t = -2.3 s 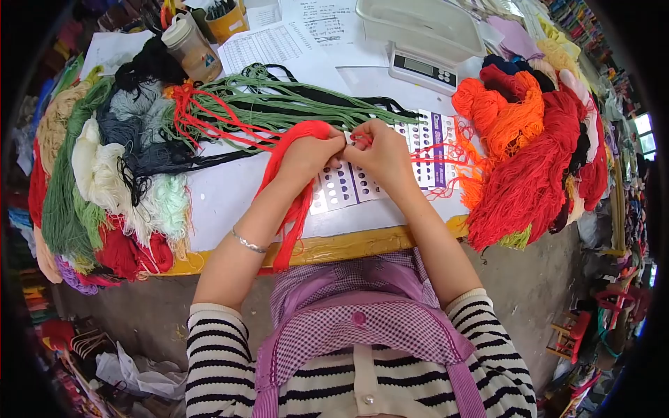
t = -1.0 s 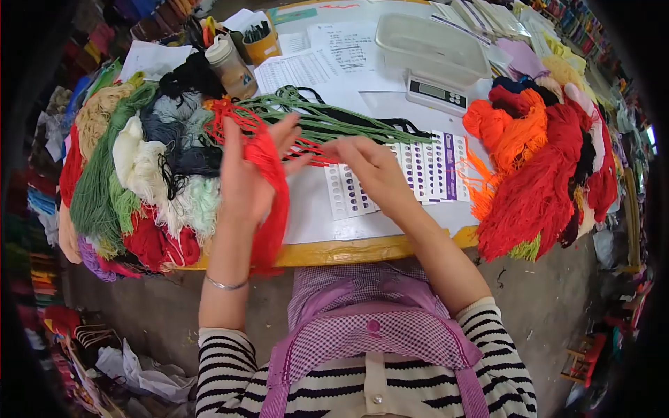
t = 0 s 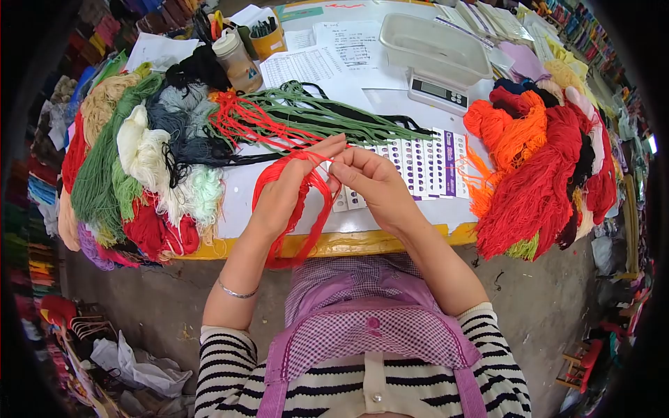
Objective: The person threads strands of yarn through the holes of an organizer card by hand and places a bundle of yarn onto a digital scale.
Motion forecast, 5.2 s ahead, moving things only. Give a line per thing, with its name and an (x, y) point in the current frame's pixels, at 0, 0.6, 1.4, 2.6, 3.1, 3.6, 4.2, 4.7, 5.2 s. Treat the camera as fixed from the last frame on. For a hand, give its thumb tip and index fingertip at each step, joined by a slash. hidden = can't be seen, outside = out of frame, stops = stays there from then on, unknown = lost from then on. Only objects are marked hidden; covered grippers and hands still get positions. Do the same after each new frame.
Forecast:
bright red yarn skein: (287, 167) (195, 249) (331, 145) (352, 137) (223, 169) (314, 171) (283, 168) (204, 247) (207, 179)
left hand: (305, 162)/(337, 144) (131, 218)/(141, 201) (362, 137)/(371, 144) (390, 153)/(391, 157) (214, 109)/(219, 110) (301, 130)/(344, 126) (333, 156)/(343, 148) (132, 222)/(129, 234) (245, 135)/(260, 130)
right hand: (335, 173)/(331, 176) (528, 140)/(525, 145) (399, 152)/(397, 150) (385, 158)/(395, 144) (383, 163)/(392, 150) (330, 156)/(324, 162) (357, 165)/(354, 162) (544, 146)/(541, 149) (526, 123)/(520, 112)

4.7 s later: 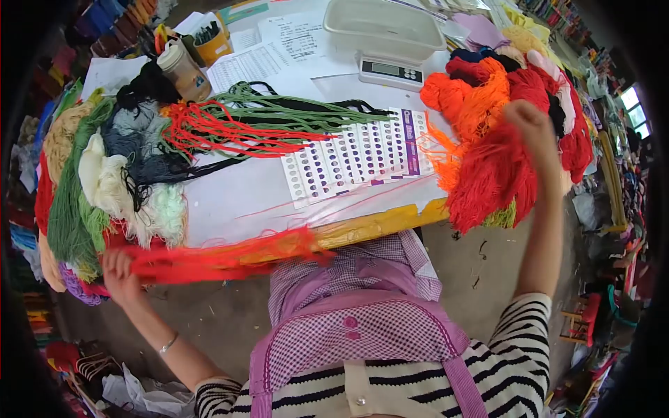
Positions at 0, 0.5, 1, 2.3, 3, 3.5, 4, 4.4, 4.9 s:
bright red yarn skein: (178, 265) (161, 199) (293, 145) (268, 175) (289, 161) (278, 159) (156, 257) (158, 161) (307, 135)
left hand: (105, 253)/(105, 265) (191, 148)/(205, 140) (340, 133)/(343, 144) (282, 128)/(275, 144) (264, 109)/(307, 109) (292, 138)/(310, 132) (80, 238)/(82, 236) (203, 114)/(218, 117) (357, 125)/(358, 135)
right hand: (508, 111)/(506, 114) (485, 89)/(477, 79) (358, 138)/(360, 135) (353, 148)/(362, 131) (299, 133)/(288, 144) (325, 148)/(318, 145) (555, 115)/(555, 113) (487, 90)/(484, 88) (369, 128)/(372, 124)

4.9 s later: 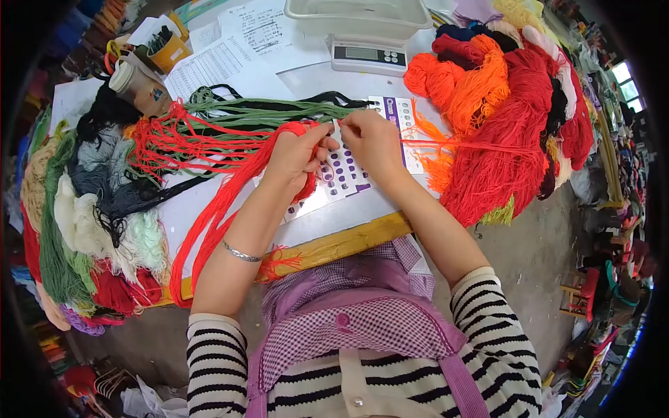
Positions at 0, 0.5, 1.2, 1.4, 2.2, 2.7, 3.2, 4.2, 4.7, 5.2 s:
bright red yarn skein: (274, 144) (276, 125) (215, 178) (170, 188) (221, 199) (209, 191) (162, 270) (284, 144) (294, 125) (307, 117)
left hand: (330, 127)/(333, 137) (324, 126)/(323, 132) (179, 125)/(165, 145) (120, 140)/(128, 135) (218, 166)/(249, 146) (237, 174)/(258, 152) (87, 249)/(89, 256) (342, 128)/(345, 136) (355, 127)/(355, 133) (353, 131)/(356, 134)
right hand: (346, 126)/(349, 120) (341, 142)/(349, 128) (339, 147)/(346, 120) (340, 149)/(347, 120) (273, 179)/(267, 174) (269, 185)/(264, 182) (511, 99)/(508, 103) (362, 128)/(364, 129) (356, 141)/(361, 126) (354, 143)/(364, 118)

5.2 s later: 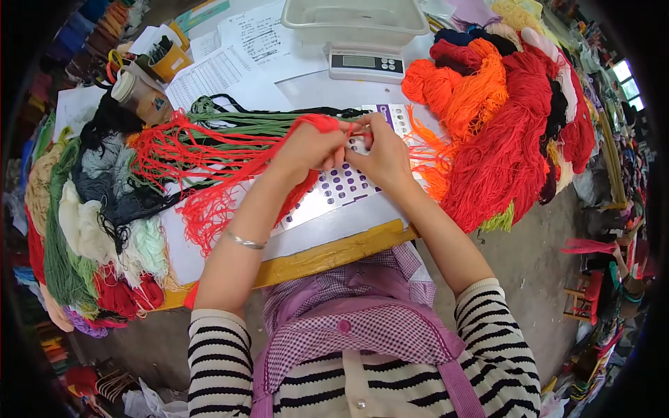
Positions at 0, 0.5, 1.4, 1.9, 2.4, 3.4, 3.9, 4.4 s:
bright red yarn skein: (303, 127) (202, 190) (242, 200) (233, 196) (164, 254) (292, 146) (307, 127) (314, 120)
left hand: (349, 141)/(353, 144) (173, 115)/(177, 121) (250, 161)/(287, 145) (245, 164)/(284, 153) (89, 239)/(91, 252) (353, 132)/(357, 139) (364, 129)/(368, 133) (359, 131)/(363, 134)
right hand: (351, 152)/(361, 127) (350, 153)/(356, 127) (297, 175)/(287, 173) (290, 189)/(286, 179) (506, 127)/(505, 137) (374, 128)/(374, 125) (370, 139)/(375, 127) (364, 146)/(374, 129)

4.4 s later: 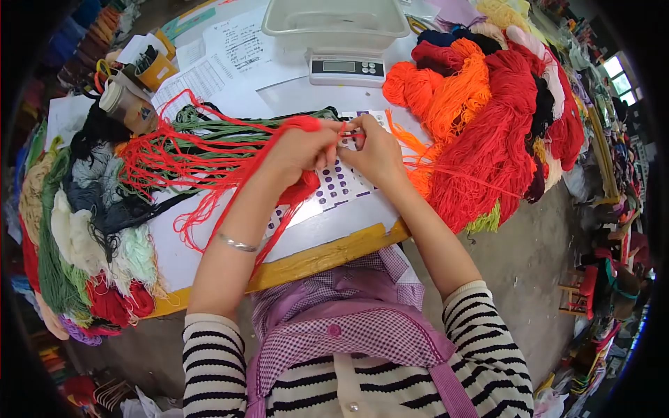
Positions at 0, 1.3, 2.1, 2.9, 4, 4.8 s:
bright red yarn skein: (293, 127) (229, 214) (196, 205) (119, 312) (297, 130) (300, 165)
left hand: (337, 136)/(342, 140) (215, 175)/(247, 160) (233, 185)/(250, 174) (56, 287)/(60, 285) (355, 130)/(356, 134) (334, 123)/(335, 129)
right hand: (344, 151)/(354, 134) (260, 187)/(254, 188) (271, 187)/(265, 181) (601, 138)/(603, 131) (361, 144)/(367, 129) (360, 144)/(364, 129)

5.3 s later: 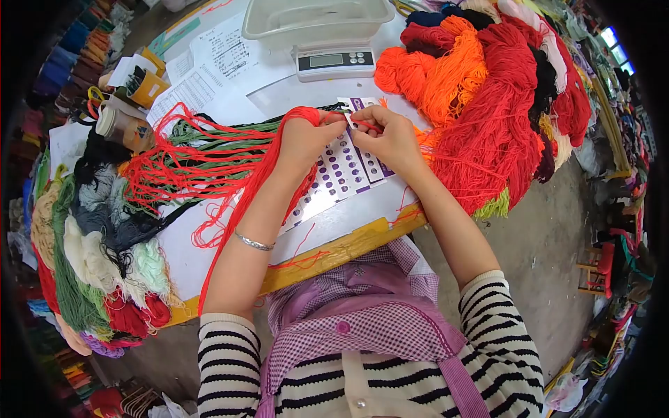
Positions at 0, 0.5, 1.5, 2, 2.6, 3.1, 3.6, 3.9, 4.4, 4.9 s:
bright red yarn skein: (287, 125) (293, 175) (183, 336) (179, 334) (191, 334) (227, 299) (80, 296) stops
large crimson yarn bundle: (491, 127) (491, 127) (491, 127) (491, 127) (491, 127) (491, 127) (491, 127) (481, 130) (417, 129) (202, 285)
left hand: (343, 124)/(342, 122) (318, 117)/(325, 122) (150, 323)/(232, 319) (170, 386)/(167, 362) (122, 369)/(122, 358) (168, 319)/(163, 303) unknown
right hand: (357, 136)/(357, 121) (352, 142)/(358, 120) (213, 299)/(150, 241) (189, 321)/(234, 349) (257, 320)/(248, 306) (290, 335)/(267, 289) (462, 117)/(460, 110) (499, 72)/(514, 45) (485, 175)/(497, 103) (407, 68)/(404, 60)

